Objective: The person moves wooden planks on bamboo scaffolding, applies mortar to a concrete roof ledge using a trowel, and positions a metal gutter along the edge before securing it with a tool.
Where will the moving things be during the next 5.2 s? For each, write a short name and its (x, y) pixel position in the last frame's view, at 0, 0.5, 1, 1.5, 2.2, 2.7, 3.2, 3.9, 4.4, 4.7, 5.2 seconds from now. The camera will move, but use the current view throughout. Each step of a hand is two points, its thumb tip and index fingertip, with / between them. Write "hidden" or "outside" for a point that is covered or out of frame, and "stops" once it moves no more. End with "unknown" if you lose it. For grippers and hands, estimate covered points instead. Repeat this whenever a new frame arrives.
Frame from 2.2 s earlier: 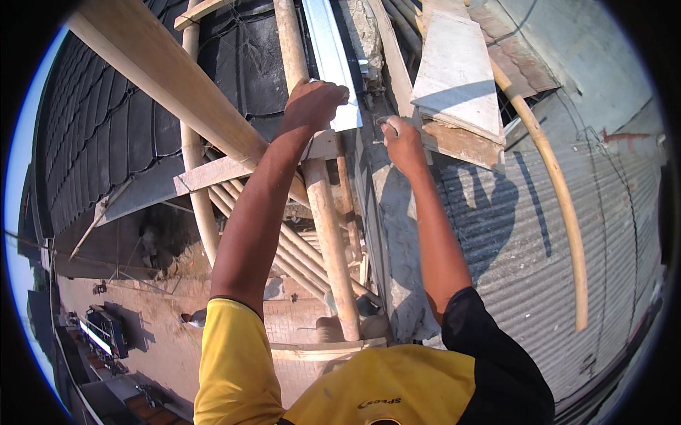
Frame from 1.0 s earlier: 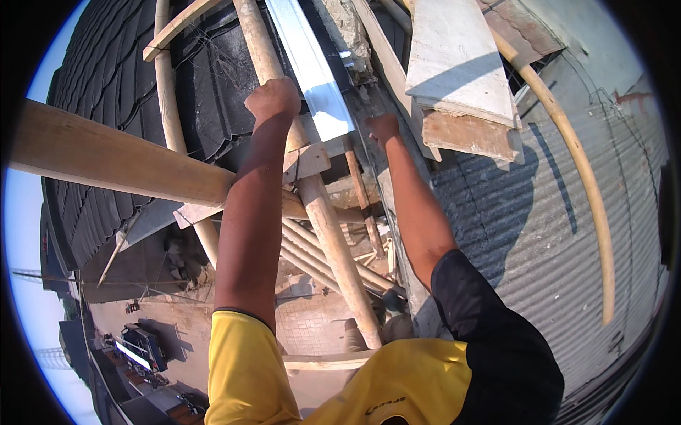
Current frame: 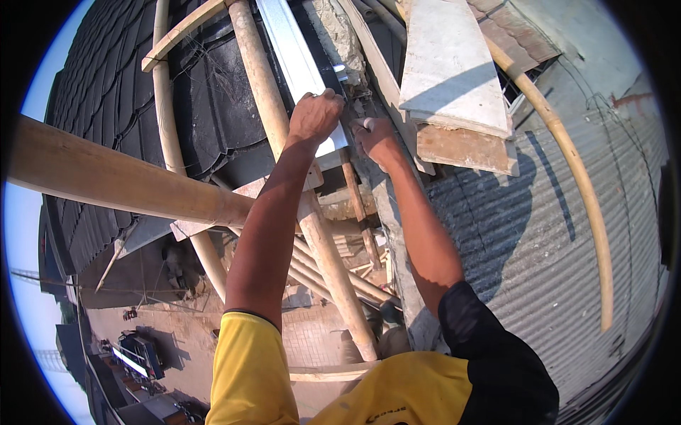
thin metal tie wire: (353, 115) (345, 107) (347, 104) (347, 104) (350, 85) (398, 79) (400, 47) (387, 63) (344, 94) (349, 105) (349, 103)
left hand: (334, 107)/(334, 110) (343, 116)/(345, 106) (337, 107)/(343, 102) (338, 98)/(339, 98) (340, 101)/(341, 95) (341, 103)/(341, 94) (343, 112)/(334, 87) (341, 106)/(338, 107) (343, 105)/(338, 105) (340, 105)/(336, 104) (327, 106)/(331, 102)
right hand: (354, 125)/(355, 133) (350, 109)/(354, 114) (352, 103)/(355, 102) (350, 126)/(352, 127) (344, 81)/(349, 77) (347, 105)/(341, 96) (354, 98)/(358, 97) (350, 91)/(352, 92) (339, 85)/(353, 89) (358, 114)/(368, 113) (355, 104)/(368, 104)

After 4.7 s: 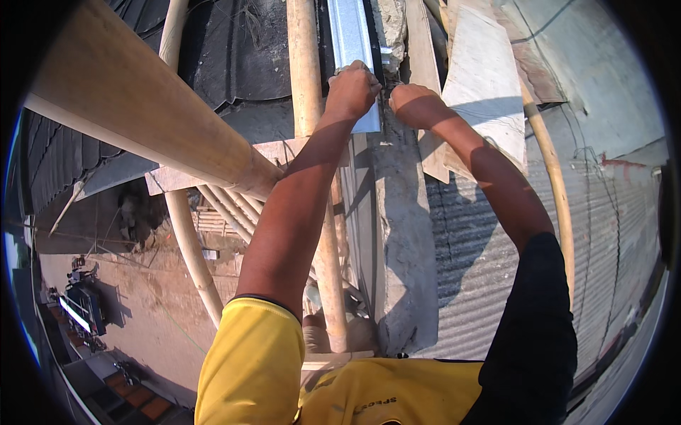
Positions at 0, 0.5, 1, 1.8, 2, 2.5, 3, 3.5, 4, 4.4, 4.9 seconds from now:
thin metal tie wire: (386, 90) (384, 88) (379, 78) (380, 84) (392, 79) (403, 87) (396, 83) (397, 85) (394, 86) (400, 72) (416, 75)
left hand: (378, 87)/(373, 85) (364, 84)/(369, 81) (363, 84)/(368, 80) (361, 84)/(368, 80) (385, 93)/(392, 80) (381, 89)/(393, 77) (380, 89)/(384, 72) (383, 88)/(388, 71) (380, 89)/(386, 74) (384, 88)/(388, 74) (387, 86)/(392, 72)
right hand: (393, 102)/(401, 104) (389, 91)/(398, 95) (384, 61)/(391, 67) (383, 69)/(387, 81) (388, 66)/(396, 72) (409, 153)/(409, 136) (405, 89)/(404, 85) (410, 93)/(407, 93) (401, 97)/(400, 102) (411, 70)/(411, 66) (423, 83)/(422, 84)

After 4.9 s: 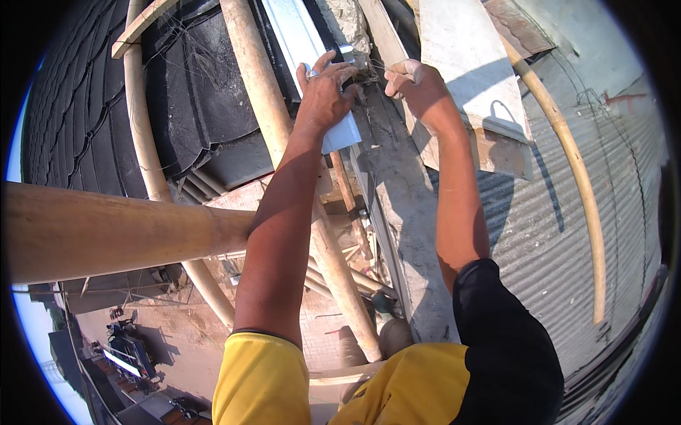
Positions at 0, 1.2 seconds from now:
thin metal tie wire: (376, 69) (387, 53)
right hand: (387, 74)/(389, 75) (421, 73)/(419, 60)

